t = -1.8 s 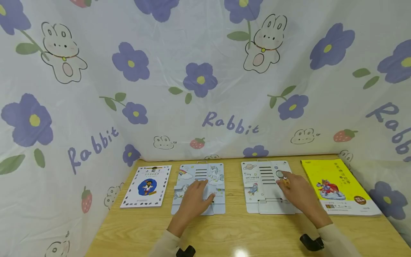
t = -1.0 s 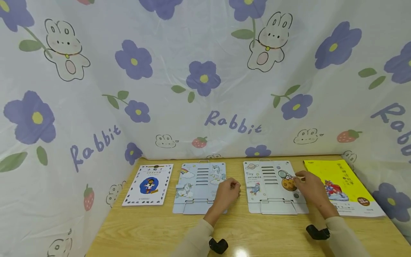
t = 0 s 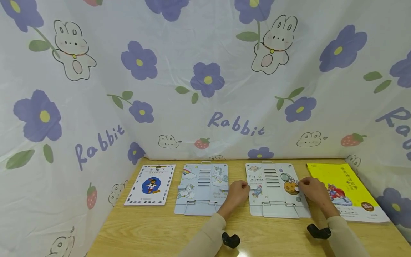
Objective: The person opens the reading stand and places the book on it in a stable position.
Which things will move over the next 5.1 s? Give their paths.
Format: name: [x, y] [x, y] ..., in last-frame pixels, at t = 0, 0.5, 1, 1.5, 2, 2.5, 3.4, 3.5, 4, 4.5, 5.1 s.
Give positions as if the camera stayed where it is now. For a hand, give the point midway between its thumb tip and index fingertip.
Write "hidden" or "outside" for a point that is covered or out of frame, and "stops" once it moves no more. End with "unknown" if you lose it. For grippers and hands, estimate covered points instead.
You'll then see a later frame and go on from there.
white space-themed reading stand: [274, 188] [275, 189] [273, 187] [273, 183] [272, 183] [269, 179] [265, 178] [264, 178] [262, 177] [259, 178] [253, 176]
left hand: [242, 183] [243, 186] [241, 182] [240, 176] [240, 174] [237, 170] [235, 163] [234, 163] [233, 160] [234, 157] [236, 152]
right hand: [292, 181] [293, 181] [293, 182] [294, 181] [292, 181] [289, 181] [282, 185] [282, 186] [277, 189] [270, 193] [257, 196]

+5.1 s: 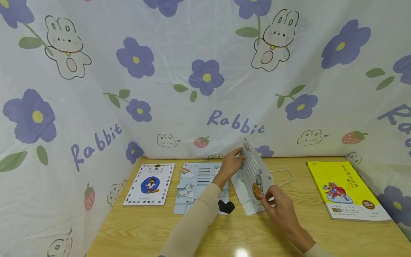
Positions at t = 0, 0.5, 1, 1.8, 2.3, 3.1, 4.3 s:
white space-themed reading stand: [253, 176] [250, 175] [248, 175] [247, 172] stops
left hand: [236, 150] [237, 151] [240, 158] [245, 167] [248, 170] stops
right hand: [257, 195] [248, 195] [245, 195] [240, 191] [241, 190] [282, 180] [285, 179]

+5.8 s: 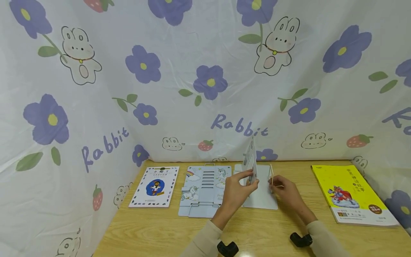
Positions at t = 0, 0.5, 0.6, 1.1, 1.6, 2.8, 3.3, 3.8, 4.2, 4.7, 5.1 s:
white space-themed reading stand: [250, 171] [251, 170] [251, 171] [252, 171] [255, 172] [258, 173] [257, 174] [257, 175] [257, 175] [259, 176] [262, 177]
left hand: [250, 175] [251, 175] [251, 176] [252, 176] [257, 178] [262, 180] [247, 172] [240, 164] [240, 162] stops
right hand: [263, 183] [263, 185] [263, 185] [260, 185] [260, 185] [261, 184] [262, 189] [252, 193] [250, 190] [254, 193] [262, 196]

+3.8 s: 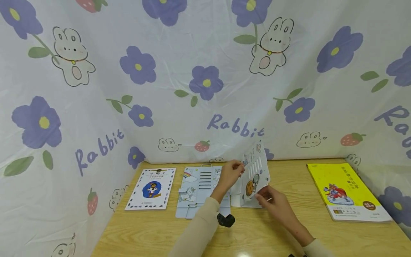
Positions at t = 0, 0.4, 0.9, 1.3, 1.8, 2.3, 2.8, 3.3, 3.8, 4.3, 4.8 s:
white space-themed reading stand: [254, 175] [254, 174] [256, 176] [259, 177] [263, 181] [265, 180] [265, 176] [265, 173] [264, 170] [262, 167] [260, 163]
right hand: [249, 193] [247, 190] [251, 193] [259, 196] [269, 199] [274, 194] [281, 184] [284, 174] [282, 167] [279, 162] [277, 159]

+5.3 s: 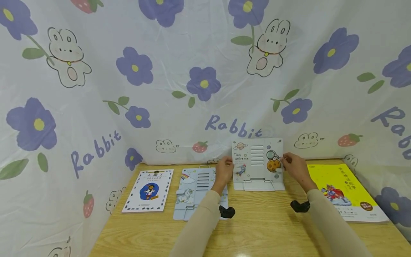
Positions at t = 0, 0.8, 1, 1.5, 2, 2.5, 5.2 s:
yellow book: [343, 191] [343, 191] [343, 191] [343, 191] [343, 191] [343, 191] [324, 195]
left hand: [228, 161] [226, 161] [226, 160] [247, 171] [271, 184] [290, 196] [296, 200]
right hand: [274, 158] [275, 158] [280, 159] [302, 167] [331, 175] [353, 187] unknown

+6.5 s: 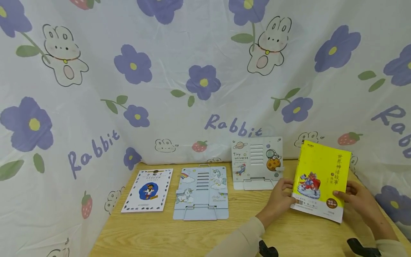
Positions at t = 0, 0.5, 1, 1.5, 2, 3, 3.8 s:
yellow book: [320, 181] [317, 174] [306, 167] [294, 158] [280, 151] [266, 143] [260, 139]
left hand: [289, 189] [286, 180] [277, 174] [266, 166] [254, 161] [242, 153] [237, 150]
right hand: [328, 183] [326, 177] [316, 170] [304, 164] [292, 162] [278, 153] [270, 149]

